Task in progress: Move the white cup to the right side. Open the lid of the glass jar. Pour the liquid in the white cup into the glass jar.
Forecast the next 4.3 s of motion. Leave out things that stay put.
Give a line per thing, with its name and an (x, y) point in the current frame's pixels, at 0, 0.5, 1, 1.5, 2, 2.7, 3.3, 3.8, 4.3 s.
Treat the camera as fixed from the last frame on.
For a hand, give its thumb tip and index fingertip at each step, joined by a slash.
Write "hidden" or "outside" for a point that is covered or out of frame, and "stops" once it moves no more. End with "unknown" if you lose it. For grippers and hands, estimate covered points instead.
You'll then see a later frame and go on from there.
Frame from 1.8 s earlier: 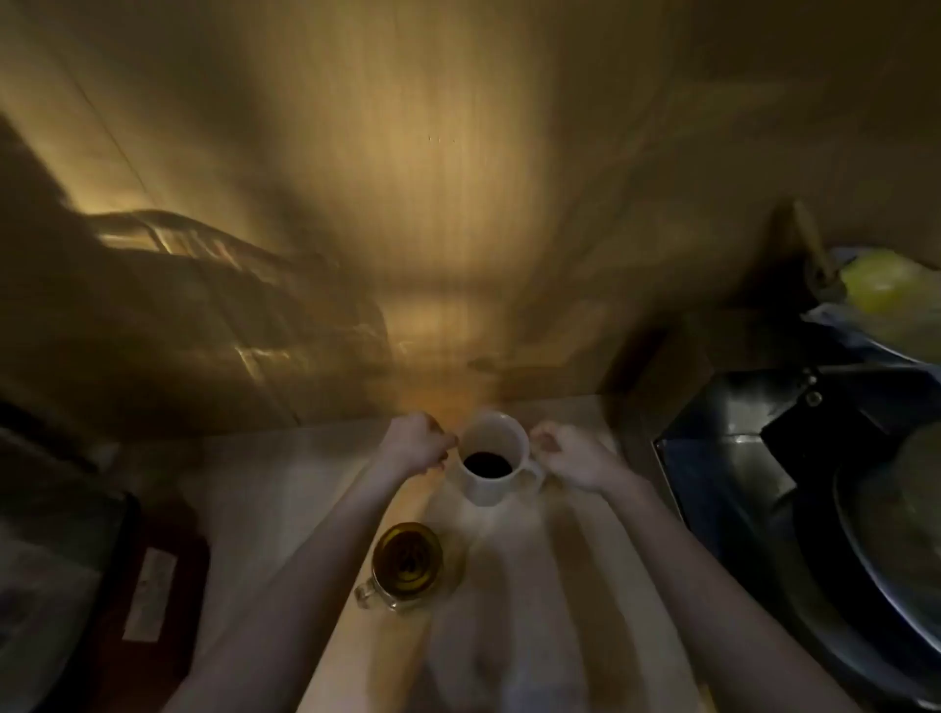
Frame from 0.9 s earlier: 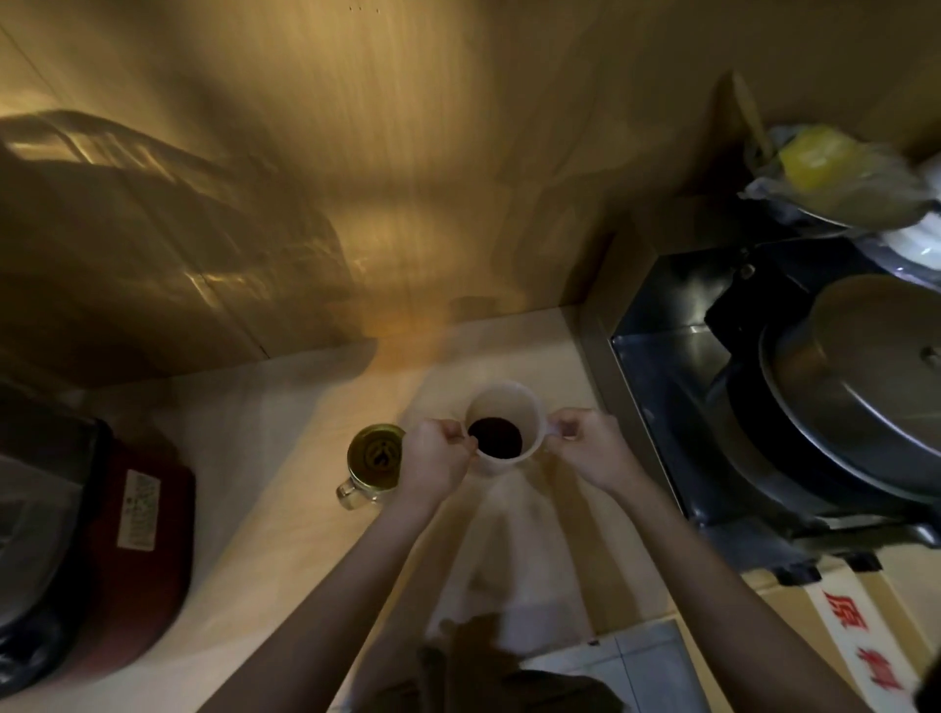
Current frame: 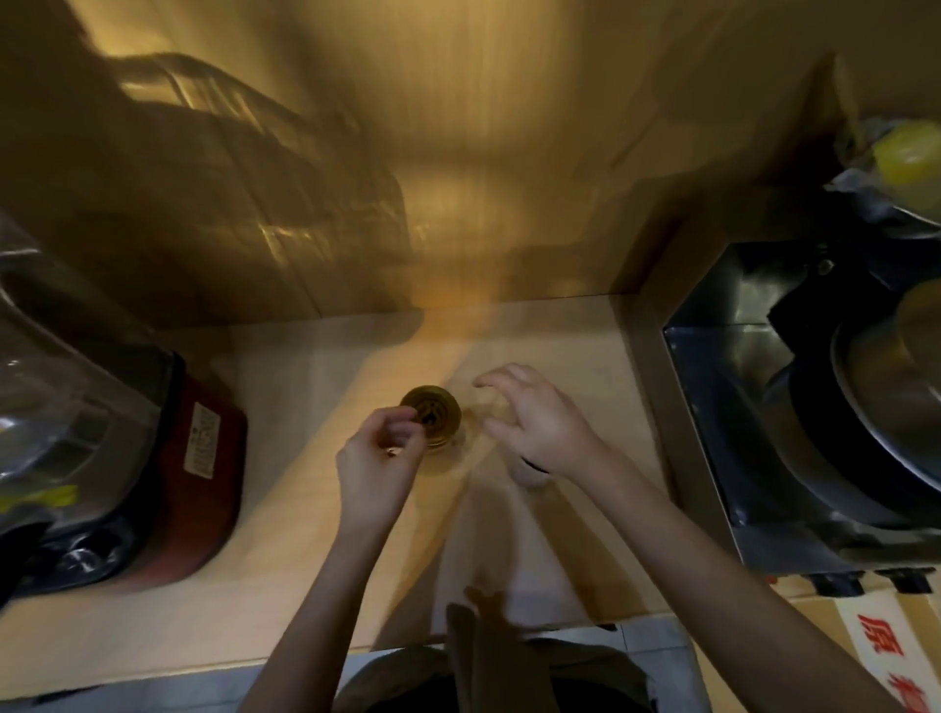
white translucent plastic cup: (531, 468) (531, 468) (531, 468) (531, 468) (531, 468) (531, 468) (531, 443) (538, 405) (554, 362)
glass jar with handle: (432, 437) (415, 443) (426, 427) (427, 422) (426, 425) (429, 428) stops
gold metal jar lid with white underside: (431, 413) (420, 413) (478, 368) (476, 388) (482, 393) (483, 400) stops
left hand: (423, 433)/(419, 412) (452, 460)/(406, 402) (445, 460)/(407, 401) (446, 454)/(407, 401) (443, 462)/(407, 400) (426, 467)/(390, 418) (402, 449)/(398, 442) (418, 453)/(418, 466) (414, 389)/(406, 432)
right hand: (478, 412)/(471, 375) (403, 443)/(410, 377) (464, 398)/(468, 354) (491, 409)/(465, 361) (492, 408)/(470, 358) (589, 416)/(575, 414) (567, 453)/(564, 476) (579, 391)/(578, 414) (547, 291)/(569, 332)

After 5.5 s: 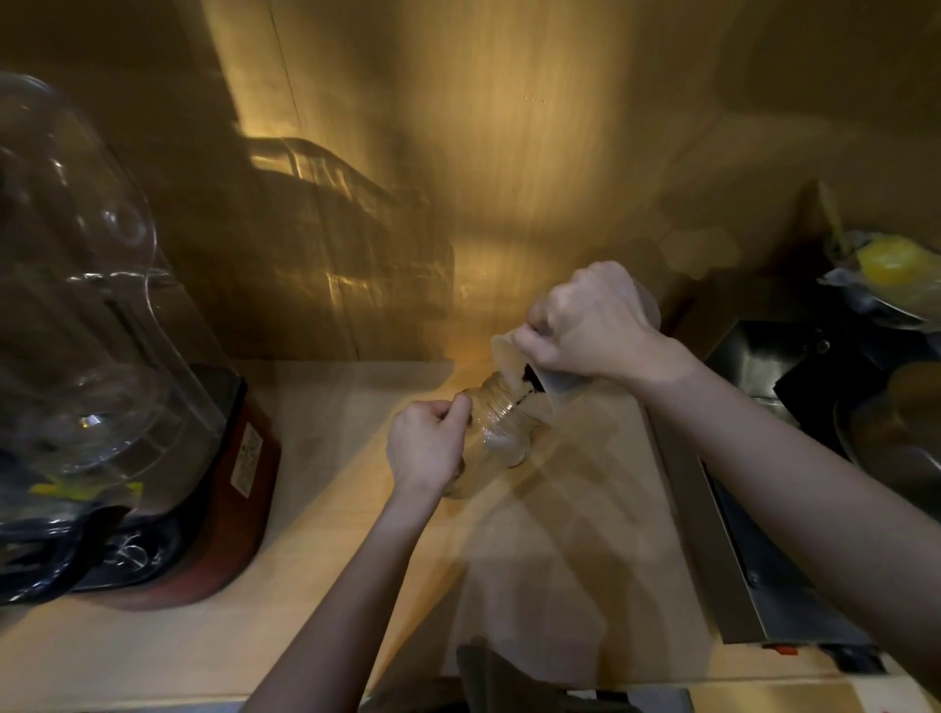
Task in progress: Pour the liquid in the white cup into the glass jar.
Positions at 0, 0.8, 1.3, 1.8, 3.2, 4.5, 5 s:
white translucent plastic cup: (566, 360) (562, 351) (566, 343) (567, 340) (564, 321) (559, 310) (560, 305)
left hand: (458, 394)/(445, 442) (460, 391)/(450, 441) (458, 390)/(456, 436) (465, 389)/(462, 433) (456, 390)/(458, 436) (451, 384)/(449, 427) (452, 380)/(455, 424)
right hand: (528, 327)/(567, 345) (510, 308)/(557, 334) (511, 307)/(557, 332) (513, 303)/(557, 329) (495, 310)/(545, 329) (487, 298)/(542, 321) (489, 296)/(540, 320)

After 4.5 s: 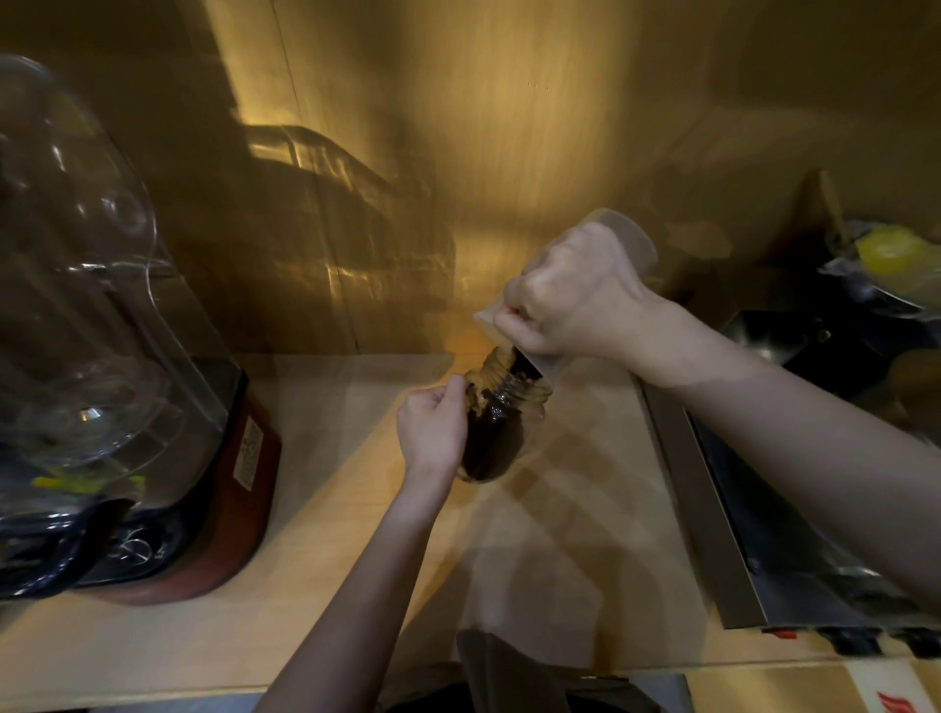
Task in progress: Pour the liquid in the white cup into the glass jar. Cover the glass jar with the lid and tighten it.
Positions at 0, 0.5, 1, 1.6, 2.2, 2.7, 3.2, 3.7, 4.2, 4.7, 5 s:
white translucent plastic cup: (566, 298) (568, 294) (565, 285) (553, 274) (544, 262) (542, 258) (541, 286) (541, 361) (553, 386) (521, 359) (510, 356)
glass jar with handle: (498, 418) (500, 414) (501, 411) (498, 411) (494, 407) (493, 405) (488, 408) (474, 432) (465, 454) (468, 475) (459, 479)
left hand: (456, 375)/(455, 417) (458, 371)/(461, 414) (458, 368)/(457, 412) (454, 367)/(463, 408) (450, 361)/(458, 399) (448, 358)/(456, 394) (446, 362)/(457, 403) (428, 405)/(432, 439) (426, 439)/(435, 459) (433, 458)/(439, 475) (424, 464)/(432, 479)
right hand: (495, 287)/(549, 310) (497, 285)/(548, 309) (494, 277)/(546, 303) (487, 282)/(534, 304) (479, 278)/(524, 297) (472, 266)/(515, 302) (509, 265)/(540, 299) (573, 324)/(597, 362) (589, 371)/(585, 378) (552, 356)/(559, 364) (539, 350)/(547, 363)

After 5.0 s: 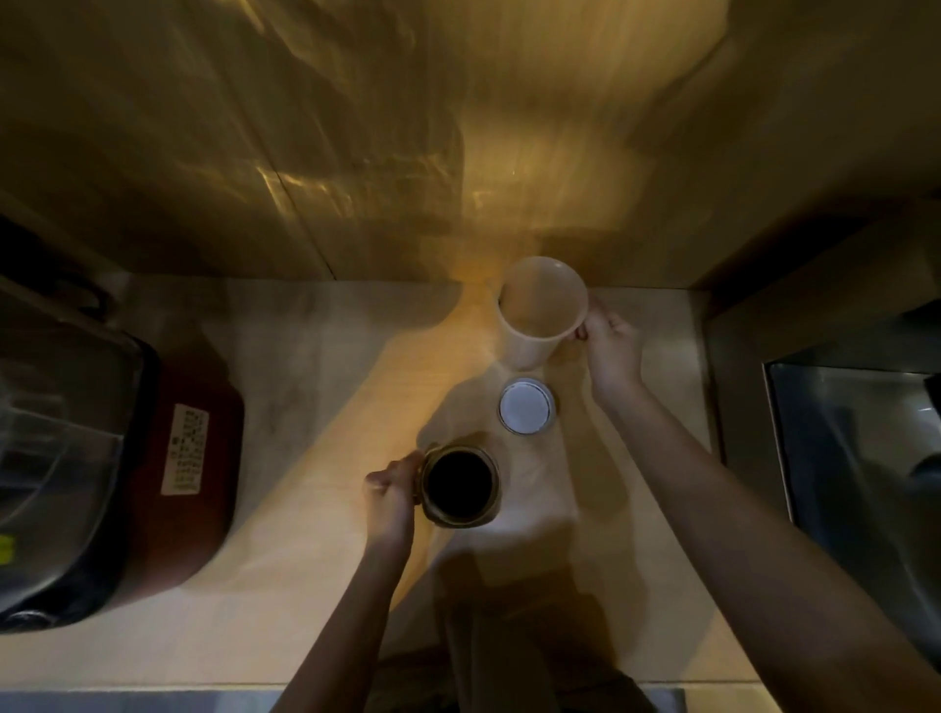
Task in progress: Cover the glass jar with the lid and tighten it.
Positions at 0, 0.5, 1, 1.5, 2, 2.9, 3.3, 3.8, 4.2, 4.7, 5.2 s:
glass jar with handle: (459, 485) (459, 492) (460, 491) (461, 492) (459, 489) (458, 487) (442, 496) (432, 503) (441, 507) stops
gold metal jar lid with white underside: (526, 406) (526, 406) (526, 406) (473, 402) (457, 398) (523, 458) (469, 500) (445, 492) (443, 494) (462, 492) (461, 497)
left hand: (416, 454)/(426, 475) (415, 460)/(432, 488) (399, 460)/(422, 442) (479, 545)/(439, 442) (481, 539)/(443, 444) (484, 545)/(444, 447) (484, 554)/(447, 449) stops
right hand: (580, 305)/(590, 334) (569, 320)/(573, 347) (497, 458)/(541, 394) (514, 450)/(542, 378) (464, 425)/(451, 349) (524, 511)/(507, 406) (461, 555)/(435, 439) (432, 524)/(436, 448) (402, 510)/(458, 445) (463, 535)/(485, 442) (467, 532)/(508, 473)

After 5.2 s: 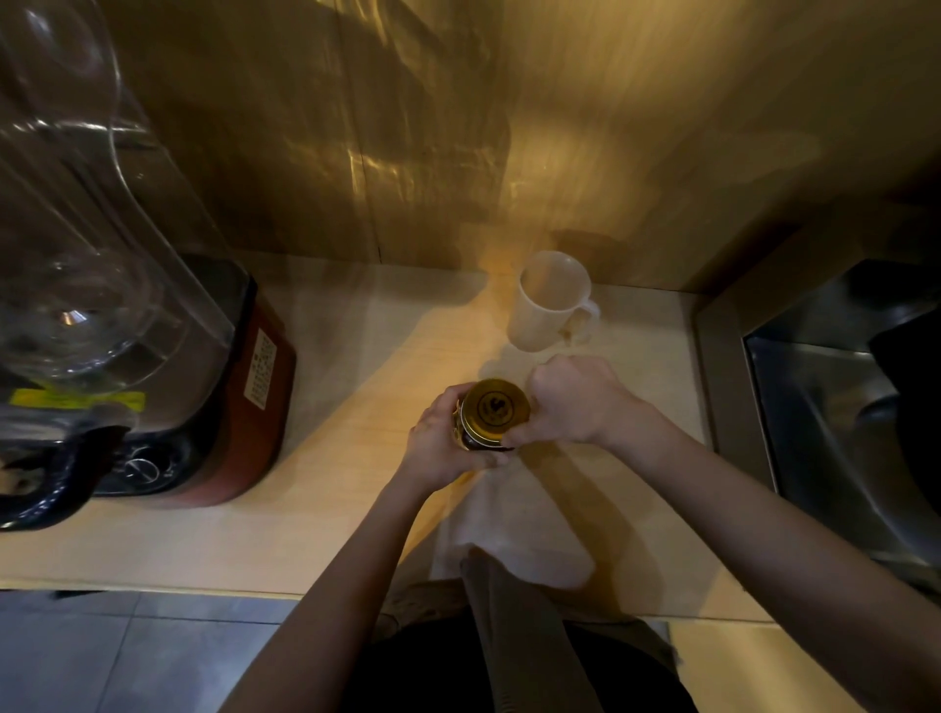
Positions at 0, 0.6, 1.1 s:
right hand: (502, 433)/(535, 393) (497, 455)/(484, 371) (484, 457)/(499, 378)

